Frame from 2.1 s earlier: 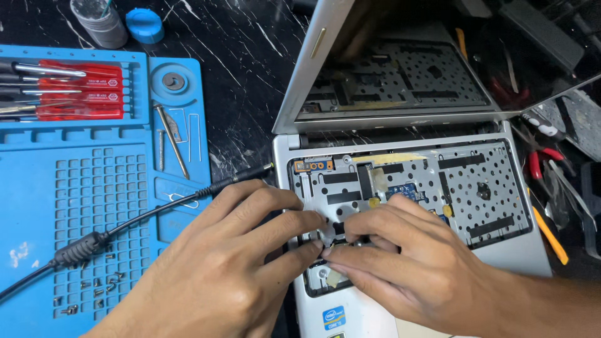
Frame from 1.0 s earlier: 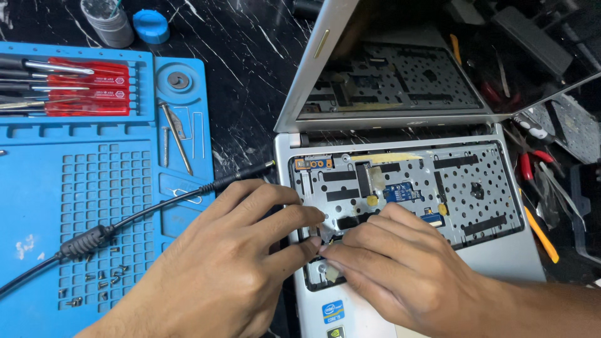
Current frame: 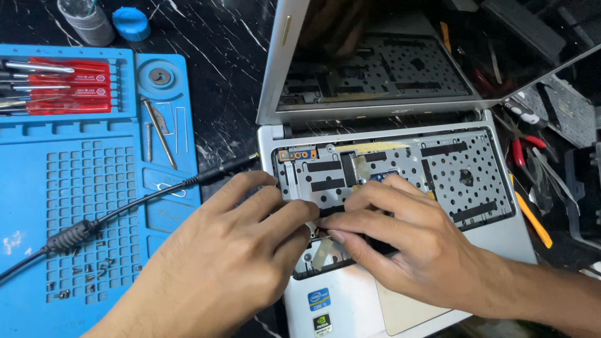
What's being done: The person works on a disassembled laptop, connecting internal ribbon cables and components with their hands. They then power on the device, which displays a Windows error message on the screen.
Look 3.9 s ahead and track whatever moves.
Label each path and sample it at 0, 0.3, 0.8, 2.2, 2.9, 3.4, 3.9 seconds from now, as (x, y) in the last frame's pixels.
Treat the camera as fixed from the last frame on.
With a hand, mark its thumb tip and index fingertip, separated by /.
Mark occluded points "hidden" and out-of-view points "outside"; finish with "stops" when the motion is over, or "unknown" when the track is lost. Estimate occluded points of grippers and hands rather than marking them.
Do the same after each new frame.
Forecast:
left hand: (301, 229)/(291, 240) (309, 228)/(300, 230) (310, 231)/(298, 232) (257, 230)/(291, 225) (291, 244)/(298, 234) (300, 239)/(303, 234) (302, 240)/(300, 237)
right hand: (338, 226)/(329, 222) (347, 226)/(333, 218) (347, 229)/(334, 218) (302, 236)/(309, 229) (312, 238)/(313, 231) (324, 257)/(308, 241) (327, 258)/(305, 241)

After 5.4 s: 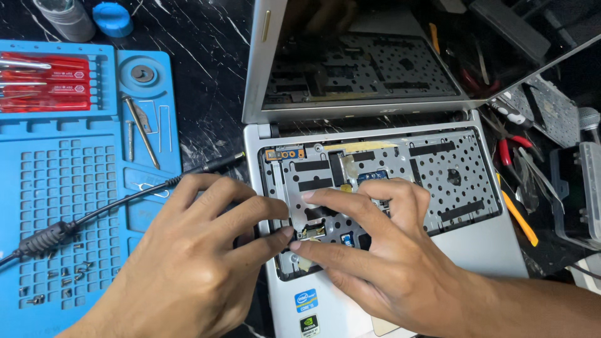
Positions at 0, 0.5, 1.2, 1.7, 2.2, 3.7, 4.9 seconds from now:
black power cable with barrel plug: (47, 238) (47, 238) (42, 242) (46, 214) (49, 208) (53, 212) (61, 226)
left hand: (257, 245)/(285, 237) (248, 245)/(287, 241) (221, 186)/(220, 150) (197, 162)/(223, 147) (194, 169)/(226, 150) (222, 156)/(233, 156) (217, 191)/(258, 149)
right hand: (321, 251)/(302, 253) (323, 255)/(298, 243) (406, 227)/(388, 193) (507, 213)/(503, 173) (476, 193)/(484, 159) (479, 192)/(486, 168) (496, 201)/(498, 170)

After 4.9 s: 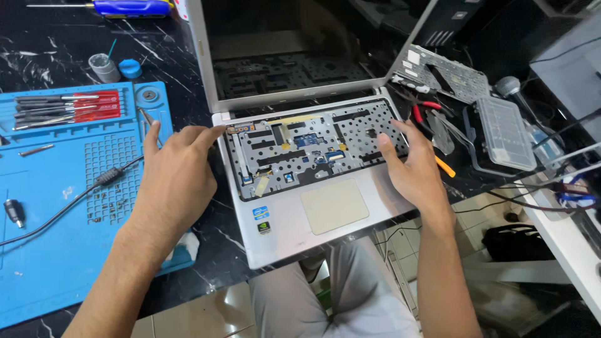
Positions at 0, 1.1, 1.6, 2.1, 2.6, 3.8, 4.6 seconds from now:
left hand: (199, 160)/(222, 130) (192, 168)/(222, 131) (192, 167)/(220, 123) (249, 162)/(242, 132) (263, 200)/(242, 159) (280, 203)/(264, 167) (277, 205)/(263, 171)
right hand: (381, 136)/(392, 122) (391, 152)/(395, 131) (396, 152)/(396, 127) (421, 150)/(401, 132) (433, 162)/(407, 140) (406, 218)/(394, 160) (409, 214)/(399, 165)

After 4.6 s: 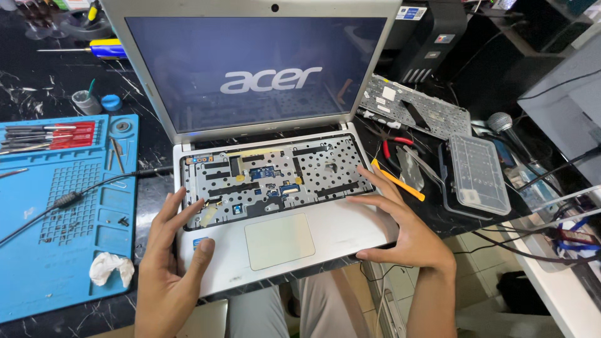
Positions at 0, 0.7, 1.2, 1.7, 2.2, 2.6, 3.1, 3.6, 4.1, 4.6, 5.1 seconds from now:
left hand: (208, 238)/(203, 204) (210, 240)/(204, 206) (212, 240)/(206, 206) (214, 246)/(206, 206) (247, 285)/(234, 233) (245, 283)/(233, 232) stops

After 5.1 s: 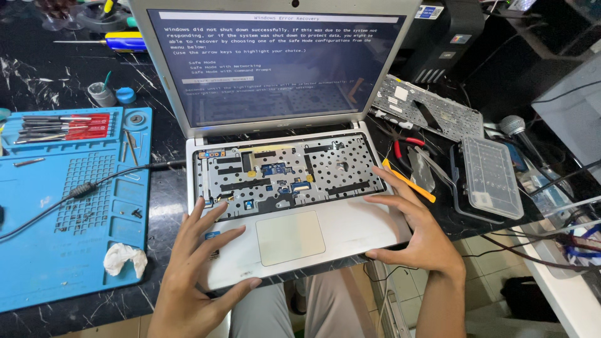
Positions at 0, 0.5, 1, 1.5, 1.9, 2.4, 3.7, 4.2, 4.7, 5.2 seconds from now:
left hand: (256, 278)/(243, 229) (257, 279)/(245, 225) (179, 177)/(184, 157) (180, 166)/(183, 159) (176, 165)/(185, 163) (175, 167)/(184, 162) (199, 195)/(194, 170) (233, 248)/(208, 198) (218, 237)/(189, 198) (213, 241)/(189, 198)
right hand: (365, 252)/(363, 200) (365, 252)/(361, 201) (372, 222)/(364, 180) (370, 193)/(361, 170) (372, 194)/(362, 174) (372, 194)/(361, 174) (369, 192)/(364, 175) stops

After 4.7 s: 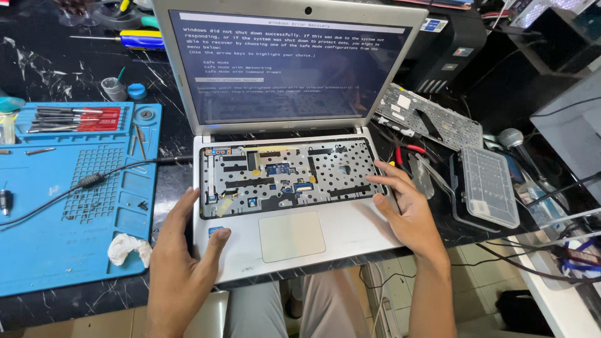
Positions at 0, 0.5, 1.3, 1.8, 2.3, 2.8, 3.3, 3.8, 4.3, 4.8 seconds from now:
left hand: (222, 229)/(195, 191) (217, 232)/(195, 191) (222, 235)/(207, 195) (222, 232)/(211, 197) (224, 234)/(212, 199) stops

